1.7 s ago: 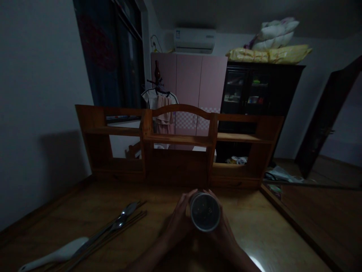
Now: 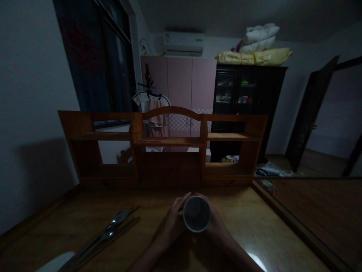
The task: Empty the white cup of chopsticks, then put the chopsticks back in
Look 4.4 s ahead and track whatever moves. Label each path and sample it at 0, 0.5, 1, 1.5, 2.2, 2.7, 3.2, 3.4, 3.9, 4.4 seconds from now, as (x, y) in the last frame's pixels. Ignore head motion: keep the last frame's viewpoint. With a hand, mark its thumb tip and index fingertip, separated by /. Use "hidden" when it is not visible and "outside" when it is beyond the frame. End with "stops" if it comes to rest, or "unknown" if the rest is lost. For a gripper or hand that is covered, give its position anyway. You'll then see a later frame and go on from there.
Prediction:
left hand: (190, 216)/(190, 195) (191, 214)/(191, 195) (191, 214)/(191, 197) (191, 214)/(190, 197) (192, 213)/(191, 198) (193, 215)/(191, 199) (194, 218)/(191, 198) (193, 216)/(191, 198) (198, 231)/(191, 198) (197, 224)/(191, 197)
right hand: (194, 220)/(197, 196) (194, 222)/(197, 197) (194, 222)/(196, 197) (194, 223)/(196, 197) (193, 223)/(196, 198) (193, 225)/(196, 199) stops

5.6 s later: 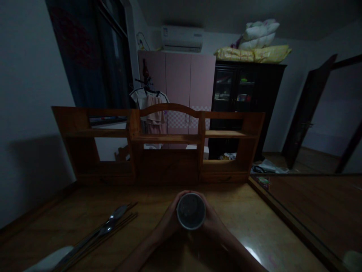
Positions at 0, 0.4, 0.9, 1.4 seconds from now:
left hand: (194, 220)/(189, 193) (193, 218)/(189, 193) (193, 217)/(189, 193) (191, 211)/(189, 193)

